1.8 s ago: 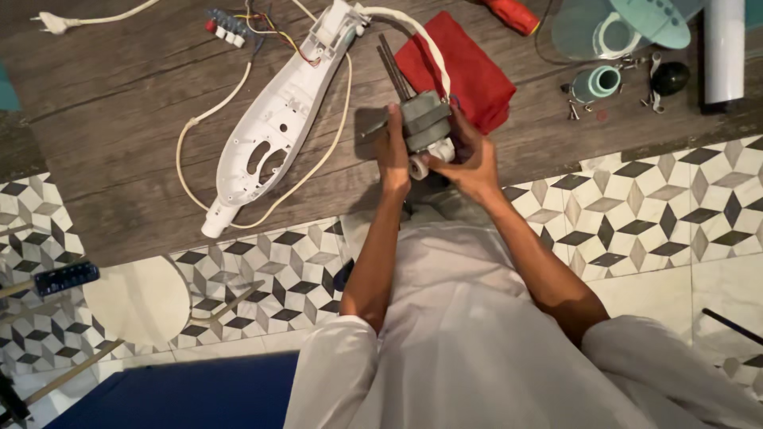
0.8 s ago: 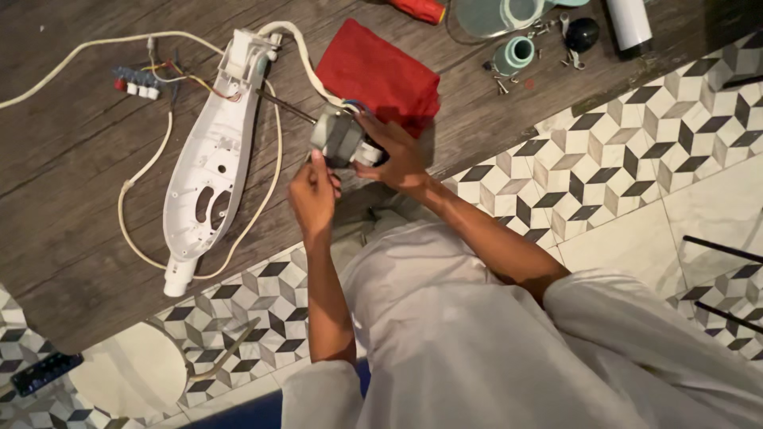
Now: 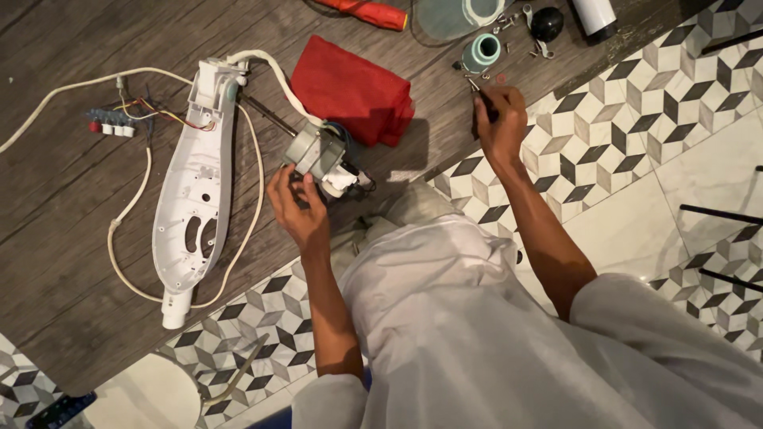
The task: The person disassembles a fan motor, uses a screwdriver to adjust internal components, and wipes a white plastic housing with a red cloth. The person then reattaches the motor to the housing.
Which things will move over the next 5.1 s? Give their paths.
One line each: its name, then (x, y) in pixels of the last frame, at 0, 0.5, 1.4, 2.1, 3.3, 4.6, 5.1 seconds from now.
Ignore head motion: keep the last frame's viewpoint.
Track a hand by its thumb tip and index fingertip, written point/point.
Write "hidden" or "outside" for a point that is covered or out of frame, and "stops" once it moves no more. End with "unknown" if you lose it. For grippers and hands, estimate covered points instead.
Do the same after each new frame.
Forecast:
grey metal fan motor: (317, 151) (319, 152) (298, 157) (294, 157) (298, 155) (314, 152) (309, 157)
left hand: (308, 176)/(294, 166) (311, 176)/(297, 164) (311, 174)/(292, 157) (315, 171)/(290, 157) (321, 176)/(284, 153) (320, 174)/(294, 163) (319, 177)/(291, 167)
right hand: (478, 100)/(484, 89) (478, 90)/(482, 88) (324, 175)/(320, 173) (319, 171)/(313, 167) (322, 166)/(330, 150) (506, 74)/(502, 63) (502, 74)/(503, 66)

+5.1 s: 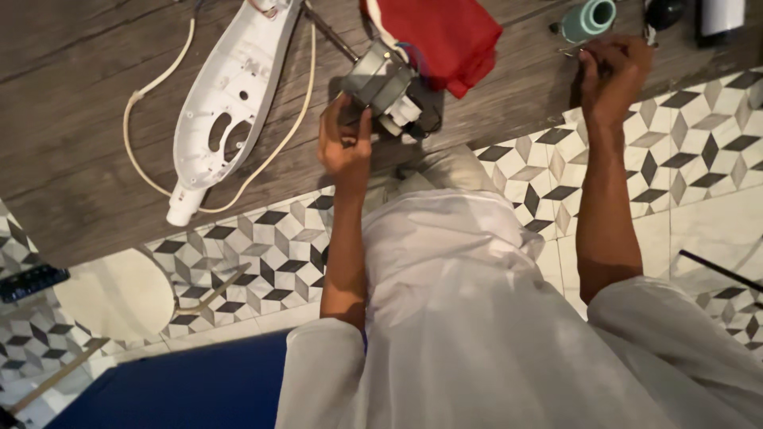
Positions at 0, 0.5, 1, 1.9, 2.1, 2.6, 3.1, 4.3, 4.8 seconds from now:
grey metal fan motor: (381, 80) (373, 83) (356, 112) (356, 112) (356, 112) (356, 112) (356, 112) (363, 68) (368, 70)
small metal nut: hidden hidden (485, 74) (346, 99) (350, 108) (362, 108) (351, 93) hidden hidden
left hand: (368, 114)/(344, 93) (369, 112)/(344, 93) (391, 121)/(386, 110) (335, 107)/(341, 91) (337, 124)/(343, 103) (350, 116)/(349, 100) (345, 101)/(341, 82) (343, 76)/(342, 71) (353, 69)/(346, 70)
right hand: (585, 60)/(589, 50) (592, 65)/(589, 59) (494, 72)/(499, 70) (344, 80)/(351, 82) (355, 88)/(364, 90) (356, 99)/(371, 92) (352, 93)/(352, 86) (366, 101)/(358, 82) (367, 101)/(364, 87)

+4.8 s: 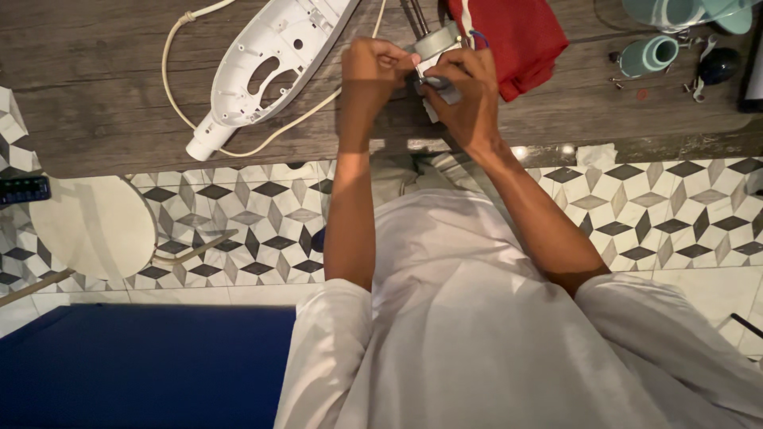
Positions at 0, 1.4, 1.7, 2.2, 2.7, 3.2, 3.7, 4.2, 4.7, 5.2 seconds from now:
left hand: (419, 55)/(410, 56) (415, 64)/(404, 69) (414, 65)/(403, 70) (421, 61)/(401, 62) (416, 62)/(409, 62) (416, 64)/(412, 62) (411, 63)/(412, 65) (414, 63)/(412, 63) (410, 60)/(408, 51) (414, 67)/(410, 57)

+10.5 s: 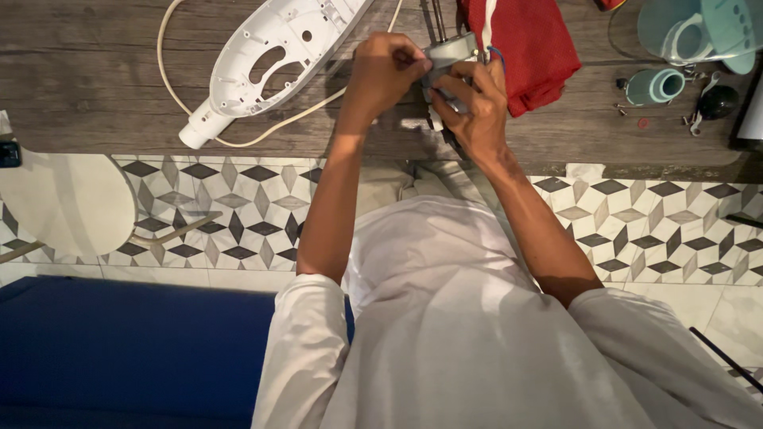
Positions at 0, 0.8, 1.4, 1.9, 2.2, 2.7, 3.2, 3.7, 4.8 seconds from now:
grey metal fan motor: (453, 64) (453, 62) (454, 61) (454, 57) (454, 56) (456, 58) (457, 54) (464, 41) (484, 34)
red-handled screwdriver: (610, 4) (610, 4) (610, 4) (610, 4) (610, 4) (610, 4) (610, 4) outside (530, 168)
left hand: (431, 62)/(420, 58) (425, 58)/(421, 54) (417, 56)/(416, 48) (417, 59)/(416, 49) (420, 55)/(414, 46) (427, 56)/(411, 49) (428, 52)/(421, 43) (439, 60)/(427, 31) (460, 62)/(457, 34)
right hand: (434, 94)/(438, 82) (433, 95)/(438, 81) (433, 92)/(439, 80) (434, 89)/(440, 76) (435, 88)/(441, 74) (435, 89)/(442, 74) (439, 87)/(450, 67) outside (529, 178)/(540, 159)

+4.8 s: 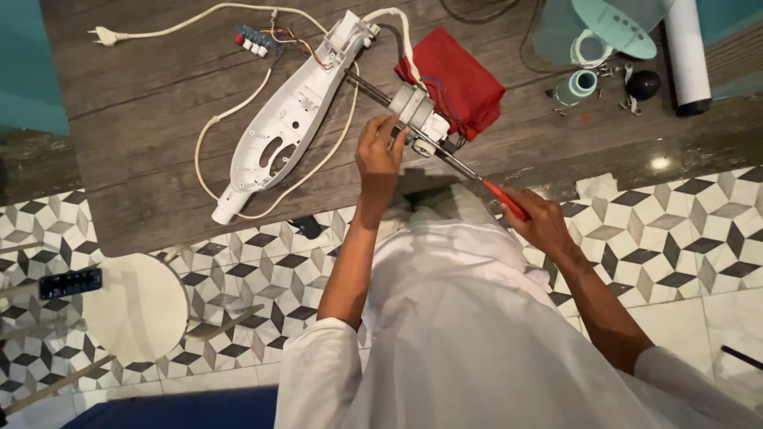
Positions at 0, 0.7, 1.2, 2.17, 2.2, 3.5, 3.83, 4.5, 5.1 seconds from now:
grey metal fan motor: (415, 110) (417, 110) (417, 108) (409, 99) (411, 98) (405, 86) (406, 84) (395, 87) (398, 94)
red-handled screwdriver: (505, 200) (506, 203) (503, 203) (493, 202) (494, 202) (511, 188) (514, 179) (504, 183) (496, 191)
left hand: (406, 131)/(397, 115) (406, 131)/(398, 113) (407, 131)/(397, 110) (392, 120)/(389, 99) (390, 119)/(390, 98) (390, 108)/(379, 97) (395, 105)/(380, 93) (392, 114)/(366, 77) (392, 120)/(370, 84)
right hand: (505, 207)/(506, 188) (504, 209)/(506, 188) (500, 209)/(501, 188) (494, 210)/(495, 182) (493, 208)/(494, 182) (508, 201)/(512, 173) (514, 187)/(510, 165) (503, 192)/(500, 173) (512, 197)/(498, 200)

